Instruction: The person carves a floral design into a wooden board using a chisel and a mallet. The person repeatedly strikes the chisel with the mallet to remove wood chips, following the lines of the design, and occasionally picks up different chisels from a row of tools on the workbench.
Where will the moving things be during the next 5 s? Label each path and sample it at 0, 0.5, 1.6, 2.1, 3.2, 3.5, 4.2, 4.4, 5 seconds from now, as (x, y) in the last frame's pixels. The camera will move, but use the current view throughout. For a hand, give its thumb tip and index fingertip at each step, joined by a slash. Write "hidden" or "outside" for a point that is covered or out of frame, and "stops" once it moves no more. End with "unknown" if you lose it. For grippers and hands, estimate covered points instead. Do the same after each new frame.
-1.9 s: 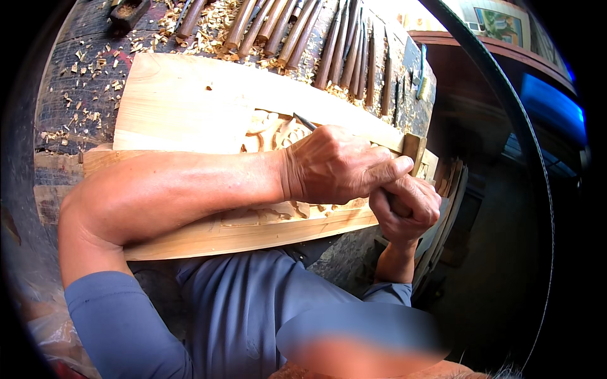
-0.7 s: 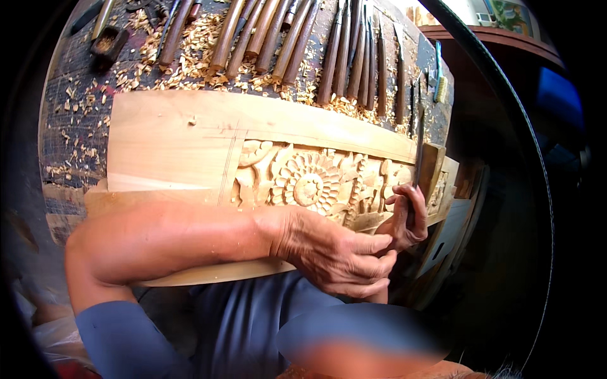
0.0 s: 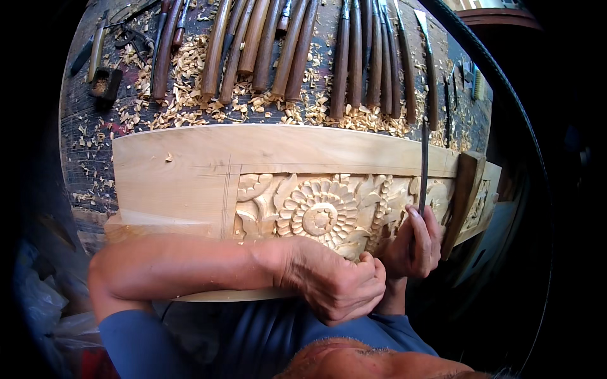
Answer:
short chisel with bulbous handle: (423, 180) (421, 174) (432, 54) (417, 73) stops
narrow chisel with long wooden handle: (407, 66) (407, 66) (407, 66) (441, 64) (300, 309) (304, 344) (311, 253) (305, 247) (294, 253)
left hand: (357, 295)/(365, 274) (320, 245)/(344, 206) (292, 189)/(297, 187) (336, 251)/(368, 244) (347, 252)/(333, 191) (345, 247)/(329, 179) (334, 244)/(320, 171) (332, 241)/(319, 169) (339, 250)/(320, 172)
right hand: (411, 213)/(414, 209) (406, 204)/(411, 201) (413, 77)/(411, 69) (443, 77)/(447, 82) (539, 291)/(458, 259) (525, 328)/(466, 278) (536, 317)/(480, 269) (534, 312)/(469, 256) (517, 329)/(450, 268)

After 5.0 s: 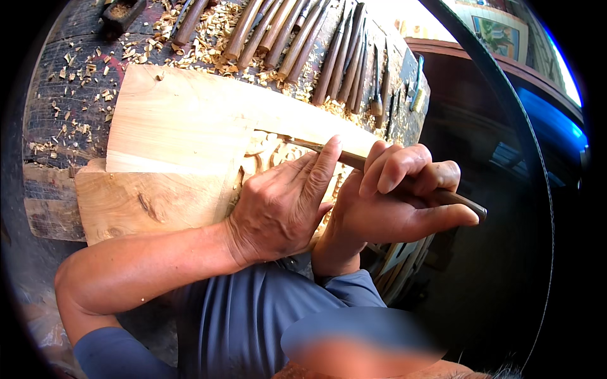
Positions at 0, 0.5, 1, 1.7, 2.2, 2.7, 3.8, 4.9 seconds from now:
narrow chisel with long wooden handle: (362, 163) (361, 168) (355, 168) (364, 179) (353, 165) (364, 153) (392, 140) (336, 253)
left hand: (332, 198)/(335, 133) (329, 197)/(345, 137) (331, 195)/(338, 135) (329, 200)/(356, 147) (327, 202)/(345, 137) (319, 203)/(342, 135) (295, 242)/(311, 233) (218, 242)/(225, 237)
right hand: (474, 227)/(428, 184) (474, 246)/(427, 205) (474, 226)/(408, 213) (479, 252)/(415, 223) (484, 218)/(410, 208) (473, 142)/(430, 171) (393, 157)/(396, 126) (372, 253)/(345, 247)

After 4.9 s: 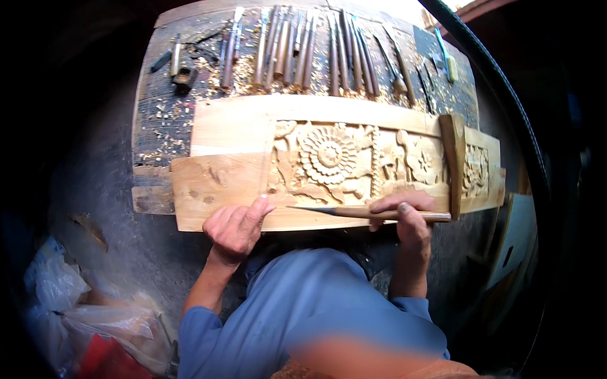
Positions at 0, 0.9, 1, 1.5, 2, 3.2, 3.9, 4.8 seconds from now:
narrow chisel with long wooden handle: (368, 213) (325, 48) (323, 50) (320, 67) stops
flat chisel with dark wooden handle: (310, 52) (310, 52) (310, 52) (310, 52) (317, 40) (355, 155) (356, 152) (352, 137)
left hand: (266, 206)/(264, 195) (327, 291)/(342, 289) (334, 350)/(357, 370) (306, 212)/(318, 203) (346, 234)/(363, 229) (361, 176)/(358, 149) (363, 175)/(356, 156) (361, 159)/(354, 143)
right hand: (402, 207)/(376, 207) (331, 60)/(329, 53) (337, 58)/(328, 56) (313, 45)/(320, 52) (319, 42)/(327, 51) (384, 173)/(371, 154) (386, 167)/(371, 148) (383, 154)/(369, 138)

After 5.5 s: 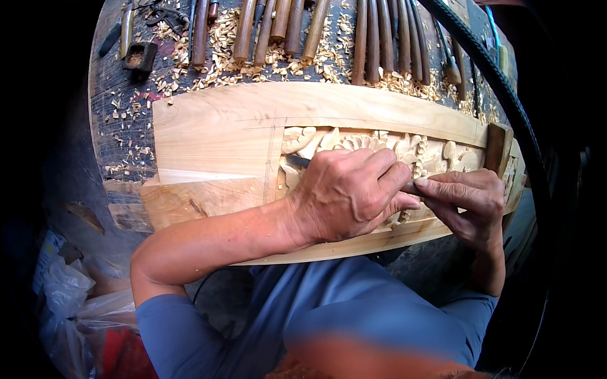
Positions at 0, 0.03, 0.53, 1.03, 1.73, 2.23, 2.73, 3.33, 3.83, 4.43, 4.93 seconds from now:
flat chisel with dark wooden handle: (403, 187) (403, 187) (403, 186) (400, 188) (407, 199) (398, 215) (413, 6) (468, 220) (293, 330) (170, 187) (176, 195)
left hand: (407, 201)/(392, 180) (408, 201)/(392, 180) (413, 205)/(392, 181) (415, 205)/(386, 186) (408, 214)/(394, 192) (390, 226)/(411, 206) (384, 235)/(407, 228) (379, 254)/(421, 260) (298, 212)/(284, 176) (207, 305)/(192, 153) (222, 288)/(186, 164)
right hand: (425, 197)/(419, 179) (424, 198)/(419, 179) (422, 198)/(418, 178) (418, 202)/(414, 184) (425, 214)/(421, 198) (423, 237)/(425, 217) (412, 17)/outside (437, 283)/(480, 245) (317, 313)/(331, 325) (119, 208)/(93, 185) (130, 226)/(119, 197)

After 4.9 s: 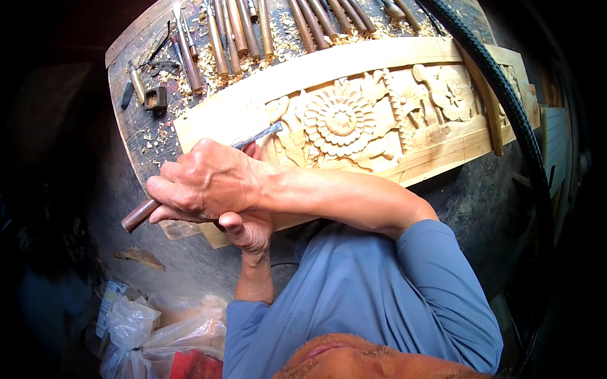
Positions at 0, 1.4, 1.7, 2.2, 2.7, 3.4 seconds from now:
flat chisel with dark wooden handle: (199, 173) (200, 170) (201, 167) (227, 180) (264, 68) (277, 51)
left hand: (234, 226)/(205, 155) (228, 217)/(219, 165) (226, 214)/(222, 165) (231, 216)/(231, 170) (245, 194)/(242, 168) (264, 73)/(266, 70)
right hand: (168, 204)/(158, 184) (168, 204)/(176, 184) (171, 198)/(177, 179) (194, 249)/(201, 211) (261, 78)/(283, 75) (249, 3)/(253, 19)

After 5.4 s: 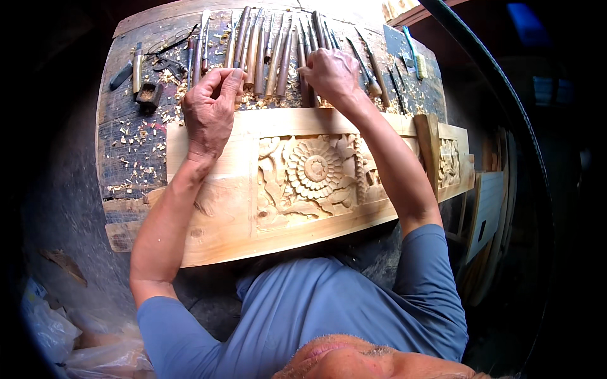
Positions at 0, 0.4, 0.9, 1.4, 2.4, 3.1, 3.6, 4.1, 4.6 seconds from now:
narrow chisel with long wooden handle: (303, 64) (307, 62) (184, 57) (303, 75) (337, 185) (309, 160) (313, 132) (348, 206) (369, 193)
left hand: (238, 71)/(244, 76) (254, 77)/(255, 83) (317, 155)/(285, 149) (279, 109)/(267, 78) (307, 198)/(314, 172) (308, 190)/(289, 144) (300, 188)/(270, 135) (317, 200)/(326, 180) (349, 195)/(359, 174)
right hand: (301, 71)/(311, 71) (310, 59)/(319, 69) (210, 68)/(205, 58) (306, 89)/(306, 81) (428, 262)/(372, 225) (449, 163)/(368, 177) (286, 111)/(286, 107) (432, 249)/(382, 223) (406, 205)/(389, 192)

